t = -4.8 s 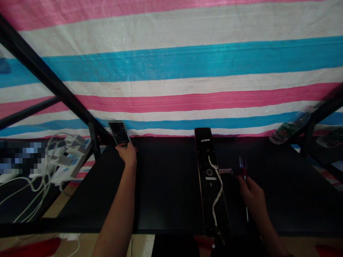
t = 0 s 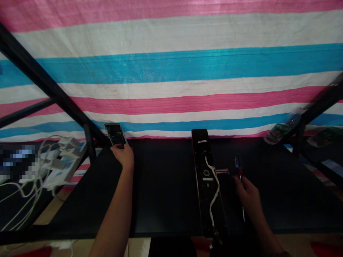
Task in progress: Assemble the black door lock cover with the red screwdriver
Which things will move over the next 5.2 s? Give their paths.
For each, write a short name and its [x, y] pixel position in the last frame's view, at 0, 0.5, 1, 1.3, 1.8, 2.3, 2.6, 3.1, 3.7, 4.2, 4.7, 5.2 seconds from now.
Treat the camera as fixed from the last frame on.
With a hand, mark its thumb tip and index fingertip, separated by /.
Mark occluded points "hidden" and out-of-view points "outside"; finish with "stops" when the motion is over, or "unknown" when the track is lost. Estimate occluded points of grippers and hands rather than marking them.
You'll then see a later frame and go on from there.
red and blue handled screwdriver: [241, 178] [241, 178] [240, 179] [241, 179] [240, 179] [238, 179] [235, 178] [236, 180] [233, 181] stops
right hand: [234, 178]/[233, 182] [234, 178]/[233, 183] [235, 178]/[233, 183] [236, 178]/[233, 182] [235, 178]/[233, 184] [235, 178]/[231, 178] [235, 180]/[233, 176] [233, 180]/[231, 175] [230, 161]/[227, 158] [208, 139]/[202, 140] [209, 141]/[205, 136] [209, 145]/[210, 131]

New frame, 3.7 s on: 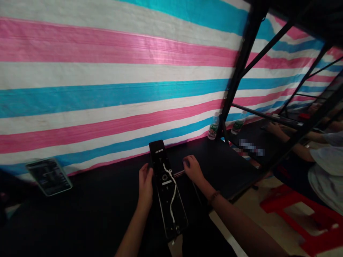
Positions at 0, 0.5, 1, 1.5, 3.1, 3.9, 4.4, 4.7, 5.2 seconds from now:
left hand: [151, 169]/[148, 165] [153, 155]/[155, 154] [152, 154]/[156, 156] [152, 156]/[148, 148] unknown
right hand: [184, 163]/[182, 161] [163, 150]/[160, 153] [164, 152]/[161, 149] [164, 154]/[162, 143] [163, 155]/[163, 144] [163, 154]/[162, 144] [163, 155]/[163, 146] stops

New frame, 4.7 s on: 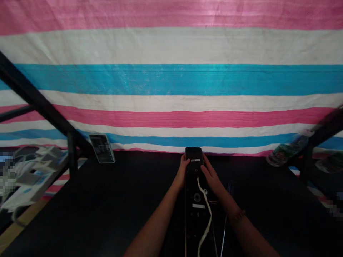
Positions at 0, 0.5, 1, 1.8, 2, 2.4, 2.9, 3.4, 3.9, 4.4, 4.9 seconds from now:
black door lock panel with white cable: [199, 206] [199, 204] [200, 205] [200, 204] [199, 204] [200, 207] [199, 208] [199, 208] [199, 212] [199, 213] [198, 217]
left hand: [190, 159]/[190, 153] [190, 158]/[187, 149] [189, 157]/[186, 150] [190, 158]/[186, 152] [190, 159]/[186, 152] [191, 162]/[187, 149] [190, 161]/[186, 150] [190, 161]/[186, 150] [188, 159]/[186, 148] [188, 159]/[186, 149] [189, 168]/[188, 161]
right hand: [201, 165]/[202, 152] [202, 165]/[203, 152] [202, 165]/[202, 153] [202, 165]/[202, 154] [202, 165]/[202, 154] [202, 166]/[203, 154] [202, 166]/[203, 155] [202, 167]/[203, 155] [203, 168]/[204, 156] [207, 167]/[205, 159] [228, 200]/[230, 207]

